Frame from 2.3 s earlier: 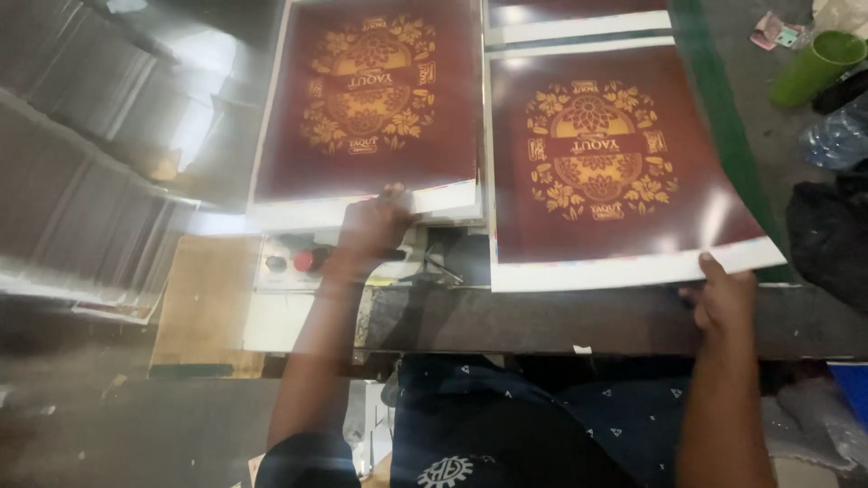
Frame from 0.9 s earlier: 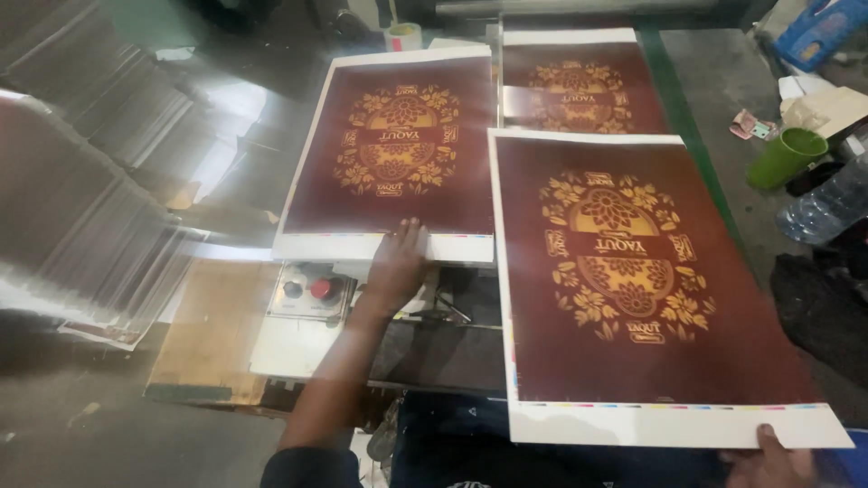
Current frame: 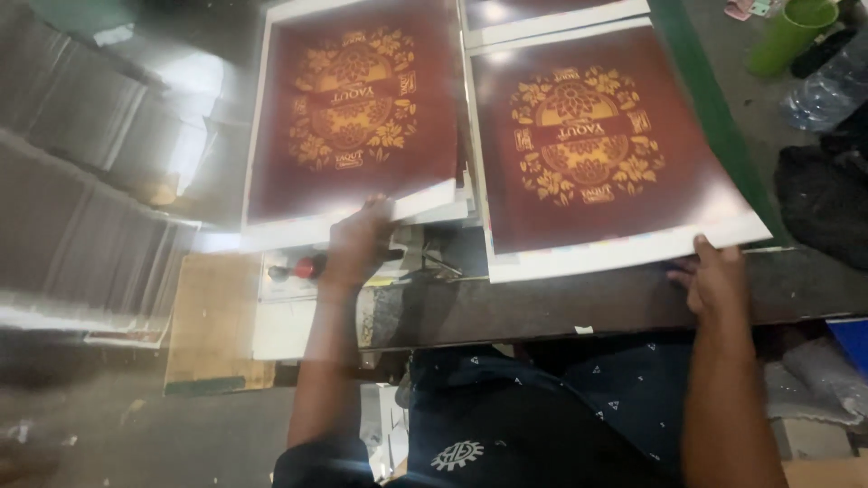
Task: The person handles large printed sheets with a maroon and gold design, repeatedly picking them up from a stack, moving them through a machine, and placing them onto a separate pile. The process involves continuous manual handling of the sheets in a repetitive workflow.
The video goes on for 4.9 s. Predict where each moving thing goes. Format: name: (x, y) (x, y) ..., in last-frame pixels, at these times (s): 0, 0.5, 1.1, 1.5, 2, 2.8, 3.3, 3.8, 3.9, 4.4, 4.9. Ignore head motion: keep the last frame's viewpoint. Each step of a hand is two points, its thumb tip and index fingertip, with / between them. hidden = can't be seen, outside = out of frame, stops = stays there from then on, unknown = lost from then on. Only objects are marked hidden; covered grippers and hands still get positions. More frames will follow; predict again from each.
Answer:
maroon and gold printed sheet: (586, 138) (637, 63) (637, 63) (637, 63) (637, 63) hidden hidden hidden hidden hidden hidden
maroon and gold printed sheet: (353, 103) (424, 120) (464, 146) (505, 138) (612, 158) (589, 87) outside outside outside hidden hidden
maroon and gold printed sheet: hidden (320, 170) (320, 170) (320, 170) (320, 170) (377, 103) (467, 69) (586, 136) (621, 145) (634, 175) (600, 104)
left hand: (393, 227)/(388, 204) (486, 244)/(486, 224) (476, 331)/(459, 306) (428, 250)/(416, 227) (411, 214)/(405, 184) (386, 228)/(386, 207) (497, 250)/(505, 216) (460, 245)/(446, 202) (439, 245)/(427, 201) (386, 215)/(392, 194) (394, 219)/(402, 199)
right hand: (700, 240)/(704, 229) (582, 274)/(577, 246) (562, 252)/(557, 243) (642, 248)/(647, 225) (731, 320)/(742, 297) (678, 188)/(682, 173) (569, 262)/(565, 233) (729, 265)/(736, 246) (763, 289)/(770, 271) (774, 316)/(784, 299) (702, 204)/(709, 194)

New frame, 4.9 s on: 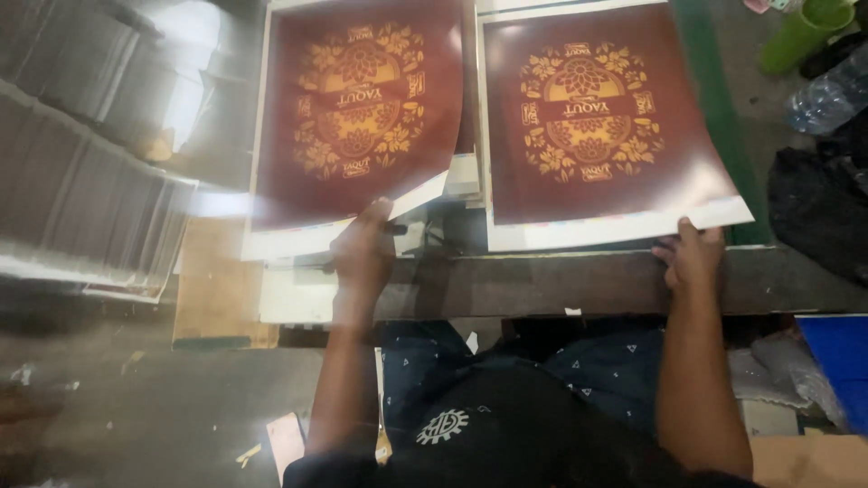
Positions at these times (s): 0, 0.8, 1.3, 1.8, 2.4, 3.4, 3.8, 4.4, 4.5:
maroon and gold printed sheet: (591, 114) (553, 7) (553, 7) (553, 7) (553, 7) hidden hidden hidden hidden
maroon and gold printed sheet: (361, 106) (511, 129) (607, 192) (599, 180) (557, 1) (557, 1) (557, 1) (557, 1) hidden
maroon and gold printed sheet: hidden (344, 62) (344, 62) (363, 73) (423, 86) (636, 163) (624, 205) (587, 176) (590, 167)
maroon and gold printed sheet: hidden hidden hidden hidden (288, 81) (288, 81) (346, 81) (356, 96) (355, 93)
left hand: (377, 222)/(385, 204) (487, 236)/(487, 216) (400, 196)/(388, 168) (369, 197)/(374, 184) (433, 232)/(434, 215) (394, 196)/(382, 159) (358, 172)/(358, 167) (388, 217)/(386, 214) (375, 207)/(380, 203)
right hand: (683, 220)/(692, 209) (634, 263)/(641, 242) (735, 339)/(746, 320) (704, 316)/(714, 300) (653, 269)/(658, 253) (736, 321)/(747, 308) (726, 352)/(733, 344) (682, 285)/(692, 271) (681, 278)/(688, 266)

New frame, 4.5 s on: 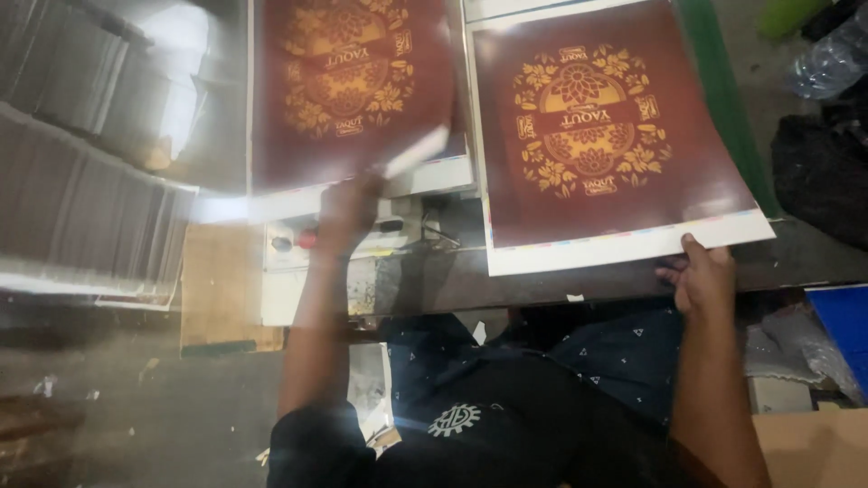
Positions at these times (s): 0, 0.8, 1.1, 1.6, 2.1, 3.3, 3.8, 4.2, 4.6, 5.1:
maroon and gold printed sheet: (591, 122) outside outside outside outside outside hidden hidden hidden hidden
maroon and gold printed sheet: (347, 65) (468, 104) (545, 115) (639, 139) (605, 146) (543, 4) stops
maroon and gold printed sheet: hidden (301, 14) (301, 14) outside outside (422, 56) (582, 88) (570, 136) (536, 109) outside
maroon and gold printed sheet: hidden hidden hidden hidden hidden outside outside (327, 44) (334, 56) (323, 17)
left hand: (375, 184)/(379, 180) (512, 252)/(506, 223) (415, 183)/(410, 161) (361, 122)/(365, 121) (392, 164)/(394, 157) (482, 204)/(480, 201) (394, 157)/(380, 135) (367, 143)/(367, 154) (394, 180)/(389, 177) (345, 146)/(351, 126)
right hand: (688, 239)/(695, 228) (583, 241)/(581, 228) (668, 257)/(673, 243) (774, 288)/(781, 267) (710, 278)/(717, 255) (611, 229)/(610, 219) (740, 281)/(744, 265) (741, 314)/(744, 298) (709, 272)/(714, 258) (690, 230)/(696, 219)

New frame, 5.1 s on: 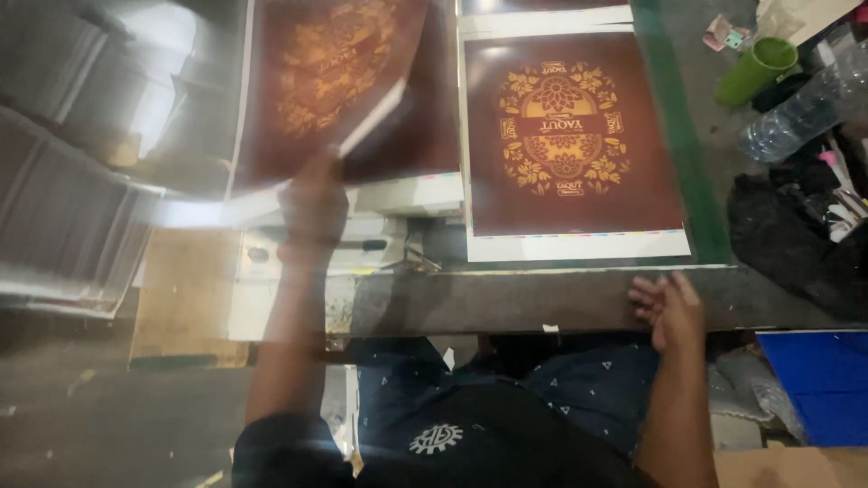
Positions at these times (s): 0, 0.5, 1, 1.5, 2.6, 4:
maroon and gold printed sheet: (339, 68) (501, 139) (568, 170) (598, 196) outside outside
maroon and gold printed sheet: (427, 129) (427, 129) (427, 129) (427, 129) (370, 92) hidden
left hand: (339, 179)/(346, 160) (522, 297)/(525, 273) outside/(659, 467) (438, 211)/(415, 168) (418, 203)/(418, 188) (374, 184)/(370, 182)
right hand: (661, 282)/(666, 271) (543, 278)/(537, 263) (680, 329)/(682, 318) (704, 361)/(707, 353) (610, 291)/(608, 274) unknown

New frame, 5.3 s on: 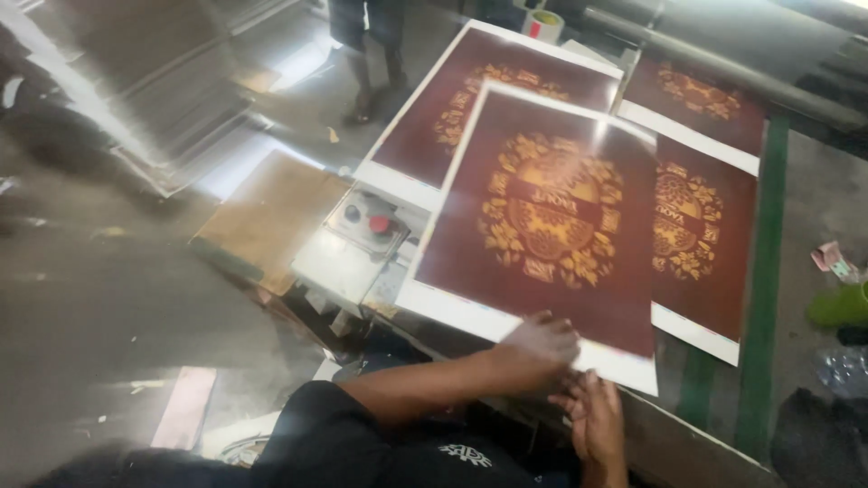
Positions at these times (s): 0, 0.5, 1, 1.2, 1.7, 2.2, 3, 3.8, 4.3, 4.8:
maroon and gold printed sheet: (551, 213) (607, 299) (647, 361) (649, 336) (672, 265) (725, 166) (725, 166) (725, 166) (725, 166) hidden
maroon and gold printed sheet: (448, 115) (448, 115) (499, 145) (505, 136) (513, 129) (556, 163) (658, 304) (717, 305) (757, 185) (757, 185)
maroon and gold printed sheet: hidden hidden hidden hidden hidden (427, 125) (427, 125) (518, 129) (526, 138) (605, 229)
left hand: (564, 370)/(576, 348) (506, 249)/(495, 198) (484, 233)/(478, 230) (484, 247)/(480, 233) (485, 233)/(485, 223) (558, 316)/(570, 293) (491, 269)/(497, 215) (487, 239)/(487, 226) (488, 225)/(498, 211) (572, 383)/(586, 353)

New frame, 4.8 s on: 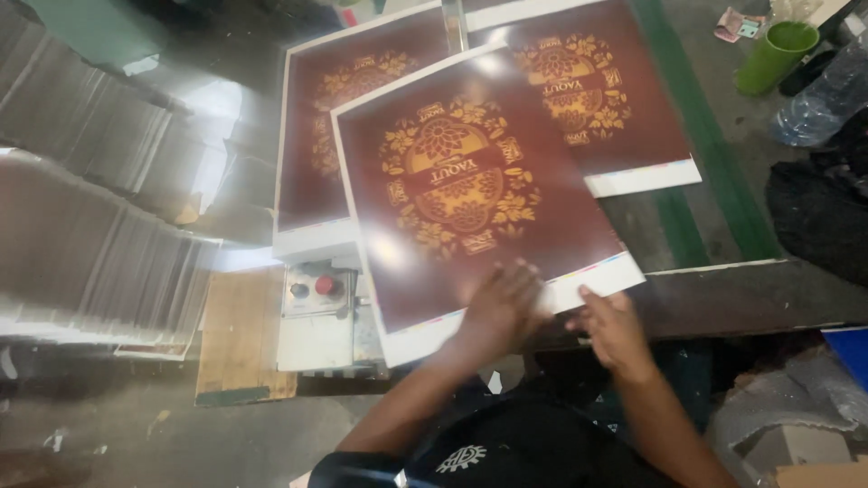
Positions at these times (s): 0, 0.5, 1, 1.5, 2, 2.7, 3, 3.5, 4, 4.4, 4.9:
maroon and gold printed sheet: (458, 179) (583, 198) (598, 231) (577, 178) (509, 27) stops
maroon and gold printed sheet: (325, 115) (325, 115) (363, 129) (358, 132) (357, 130) (528, 193) (598, 201) (571, 220) (554, 166) stops
maroon and gold printed sheet: hidden hidden hidden hidden (367, 118) (367, 118) (367, 118) (371, 136) (363, 135) (435, 147) (556, 163)
left hand: (543, 315)/(539, 282) (431, 249)/(398, 206) (407, 242)/(396, 214) (408, 239)/(397, 217) (454, 246)/(452, 224) (440, 221)/(428, 195) (427, 229)/(402, 193) (427, 255)/(406, 213) (376, 213)/(377, 205) (516, 285)/(514, 261) (457, 216)/(462, 207)
right hand: (583, 290)/(578, 281) (738, 340)/(748, 323) (756, 381)/(765, 366) (703, 277)/(714, 263) (624, 307)/(620, 292) (696, 317)/(704, 298) (760, 349)/(771, 329) (738, 368)/(746, 350) (704, 293)/(710, 275) (593, 308)/(586, 288) (695, 288)/(698, 274)

